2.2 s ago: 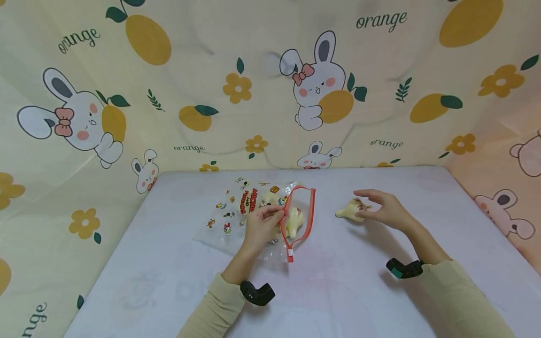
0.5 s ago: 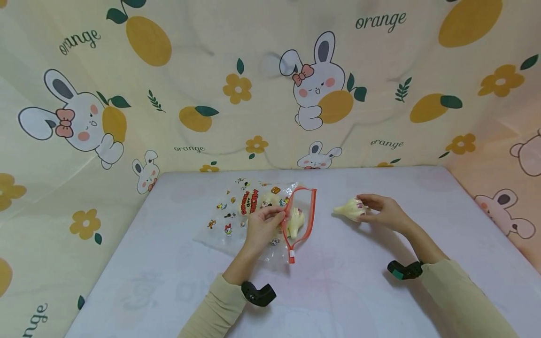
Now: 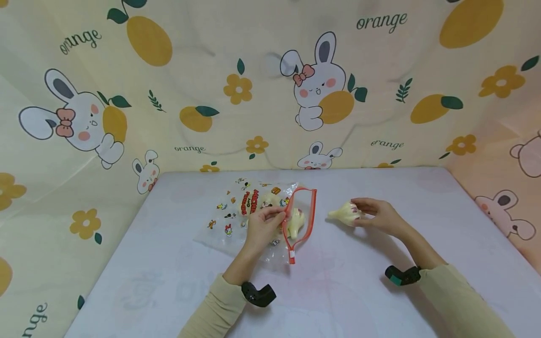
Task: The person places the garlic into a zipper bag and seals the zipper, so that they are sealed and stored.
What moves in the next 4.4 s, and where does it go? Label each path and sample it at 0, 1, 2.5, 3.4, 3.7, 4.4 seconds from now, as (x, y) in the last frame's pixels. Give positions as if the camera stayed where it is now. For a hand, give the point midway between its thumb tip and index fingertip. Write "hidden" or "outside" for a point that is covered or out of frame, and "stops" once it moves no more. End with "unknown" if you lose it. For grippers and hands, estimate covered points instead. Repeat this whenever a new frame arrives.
white garlic bulb: (347, 214) (337, 218) (320, 221) (306, 223) (306, 224) (301, 223)
right hand: (357, 212) (346, 216) (330, 219) (318, 225) (319, 228) (318, 233)

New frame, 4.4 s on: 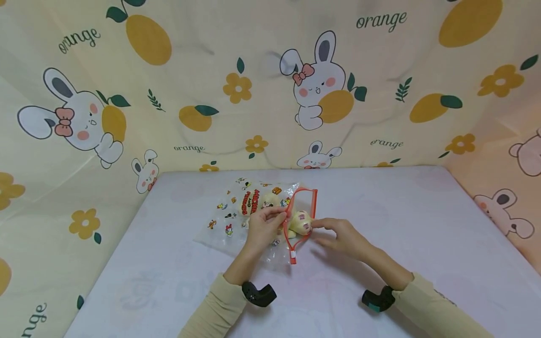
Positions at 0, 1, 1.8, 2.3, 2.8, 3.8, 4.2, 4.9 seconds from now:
left hand: (292, 211) (297, 214) (306, 221) (299, 230) (297, 254) (299, 250) (300, 252) (308, 258)
right hand: (317, 233) (320, 231) (321, 250) (312, 262) (302, 268) (304, 263) (306, 261) (310, 243)

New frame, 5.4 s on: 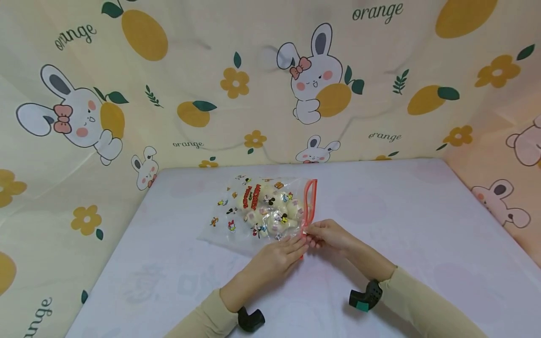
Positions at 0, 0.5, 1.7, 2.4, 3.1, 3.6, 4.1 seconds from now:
clear cartoon-printed bag with red zipper: (261, 212) (261, 214) (265, 215) (268, 217) (270, 220) (274, 223) (275, 225)
left hand: (310, 251) (313, 254) (321, 256) (326, 261) (328, 264) (334, 272) (338, 271)
right hand: (309, 234) (312, 230) (318, 215) (322, 202) (325, 194) (331, 186) (329, 199)

